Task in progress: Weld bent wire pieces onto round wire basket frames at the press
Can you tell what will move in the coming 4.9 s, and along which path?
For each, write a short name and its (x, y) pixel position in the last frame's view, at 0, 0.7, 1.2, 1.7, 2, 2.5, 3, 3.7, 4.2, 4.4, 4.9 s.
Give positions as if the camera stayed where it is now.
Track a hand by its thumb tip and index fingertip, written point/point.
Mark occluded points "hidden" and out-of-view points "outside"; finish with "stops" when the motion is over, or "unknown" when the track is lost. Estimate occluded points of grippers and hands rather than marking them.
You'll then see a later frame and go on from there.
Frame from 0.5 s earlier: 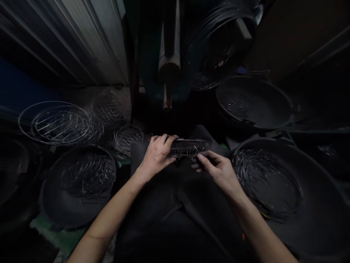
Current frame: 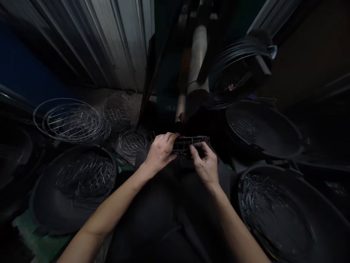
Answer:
round wire basket frame: (187, 145) (180, 132) (179, 131) (182, 129) (191, 164) (190, 168) (192, 167) (194, 171) (192, 158) (188, 154) (179, 143)
small bent wire piece: hidden hidden hidden hidden hidden hidden (260, 210) (226, 195) (195, 153) (190, 148) (185, 137)
small bent wire piece: (191, 143) (186, 130) (186, 128) hidden hidden hidden hidden hidden hidden hidden hidden
left hand: (175, 153)/(179, 137) (171, 140)/(175, 125) (171, 138)/(175, 123) (171, 138)/(174, 123) (188, 171)/(194, 151) (175, 182)/(172, 152) (181, 178)/(186, 154) (179, 173)/(190, 158) (174, 163)/(187, 147) (173, 157)/(183, 142) (168, 144)/(179, 131)
right hand: (191, 147)/(192, 151) (186, 134)/(185, 136) (185, 131)/(185, 133) (195, 136)/(195, 133) (249, 193)/(252, 195) (236, 200)/(236, 199) (258, 202)/(259, 203) (228, 201)/(225, 202) (194, 158)/(192, 160) (189, 155)/(187, 159) (184, 142)/(183, 144)

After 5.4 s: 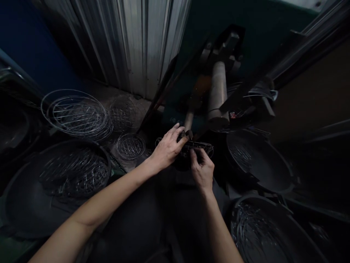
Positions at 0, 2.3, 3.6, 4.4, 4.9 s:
round wire basket frame: (187, 148) (182, 201) (191, 211) (186, 204) (187, 202)
round wire grate with parallel bars: hidden hidden (223, 193) (189, 200) (190, 201)
left hand: (175, 145)/(190, 138) (167, 193)/(156, 169) (174, 177)/(178, 169) (169, 179)/(173, 169) (170, 179)/(172, 171)
right hand: (192, 151)/(189, 153) (283, 188)/(277, 183) (206, 243)/(197, 234) (217, 200)/(216, 196) (214, 195)/(214, 196)

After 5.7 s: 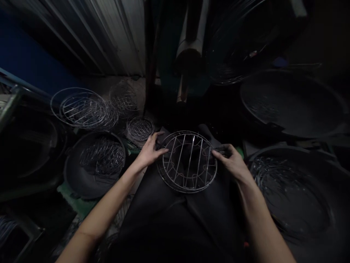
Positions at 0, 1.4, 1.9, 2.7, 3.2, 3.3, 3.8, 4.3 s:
round wire basket frame: (186, 164) (190, 163) (191, 163) (191, 164) (191, 163) (190, 162) (190, 161) (178, 163)
round wire grate with parallel bars: (189, 161) (193, 161) (193, 161) (193, 160) (192, 160) (192, 159) (191, 164) (178, 171)
left hand: (168, 149)/(164, 134) (173, 154)/(169, 132) (173, 156)/(170, 132) (178, 140)/(174, 123) (183, 138)/(178, 118) (183, 139)/(177, 117) (174, 146)/(167, 114) (154, 159)/(144, 123)
right hand: (212, 150)/(218, 149) (216, 178)/(225, 167) (210, 204)/(202, 193) (231, 177)/(238, 167) (220, 155)/(228, 144) (218, 155)/(228, 143) (227, 174)/(233, 152) (206, 173)/(220, 141)

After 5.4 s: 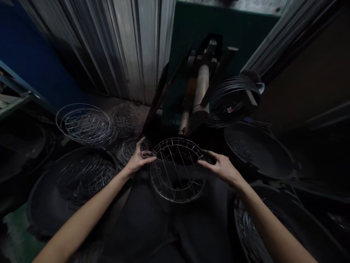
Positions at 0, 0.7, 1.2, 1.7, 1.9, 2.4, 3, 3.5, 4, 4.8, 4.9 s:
round wire basket frame: (178, 169) (175, 166) (175, 164) (175, 163) (176, 161) (156, 182) (147, 177) (153, 187) (147, 189) (141, 186) (141, 187)
round wire grate with parallel bars: (178, 172) (175, 160) (176, 158) (176, 158) (175, 156) (154, 179) (144, 174) (154, 183) (149, 185) (138, 184) (138, 184)
left hand: (155, 159)/(144, 139) (153, 143)/(143, 133) (153, 143)/(144, 133) (154, 143)/(143, 132) (155, 143)/(144, 131) (130, 181)/(118, 163) (120, 183)/(107, 174) (125, 198)/(106, 188) (127, 168)/(124, 150) (118, 176)/(117, 151) (117, 177)/(116, 151)
right hand: (197, 160)/(200, 151) (195, 143)/(199, 137) (196, 142)/(199, 135) (195, 142)/(199, 135) (196, 141)/(200, 134) (169, 159)/(173, 142) (175, 183)/(180, 173) (171, 188)/(184, 175) (166, 188)/(182, 171) (174, 195)/(182, 181) (168, 195)/(178, 181)

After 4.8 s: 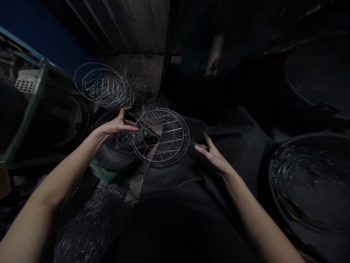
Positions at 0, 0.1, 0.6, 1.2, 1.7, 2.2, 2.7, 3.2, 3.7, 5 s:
round wire basket frame: (161, 138) (162, 138) (177, 127) (186, 106) (187, 104) (187, 103) (175, 140) (181, 144) (185, 122) (215, 155)
round wire grate with parallel bars: (159, 136) (159, 136) (175, 125) (184, 98) (186, 95) (186, 95) (179, 135) (185, 142) (197, 120) (219, 165)
left hand: (138, 130)/(133, 108) (138, 131)/(132, 108) (146, 121)/(132, 98) (154, 99)/(139, 88) (157, 98)/(142, 89) (159, 97)/(142, 88) (144, 123)/(134, 112) (132, 143)/(143, 146) (151, 152)/(153, 148) (204, 159)/(212, 154)
right hand: (196, 144)/(205, 132) (190, 144)/(201, 132) (205, 128)/(229, 103) (217, 83)/(240, 54) (218, 75)/(233, 53) (218, 76)/(233, 52) (203, 134)/(215, 119) (198, 151)/(207, 138) (205, 140)/(201, 140) (215, 142)/(209, 139)

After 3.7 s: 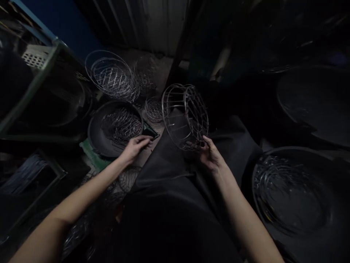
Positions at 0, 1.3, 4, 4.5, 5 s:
round wire basket frame: (184, 118) (208, 145) hidden (203, 141) (203, 141)
round wire grate with parallel bars: (196, 117) (211, 150) hidden hidden hidden
left hand: (150, 139)/(151, 138) (200, 141)/(206, 140) (167, 101)/(171, 96) (194, 126)/(193, 113) (190, 117)/(188, 107)
right hand: (200, 135)/(196, 135) (211, 131)/(205, 129) unknown

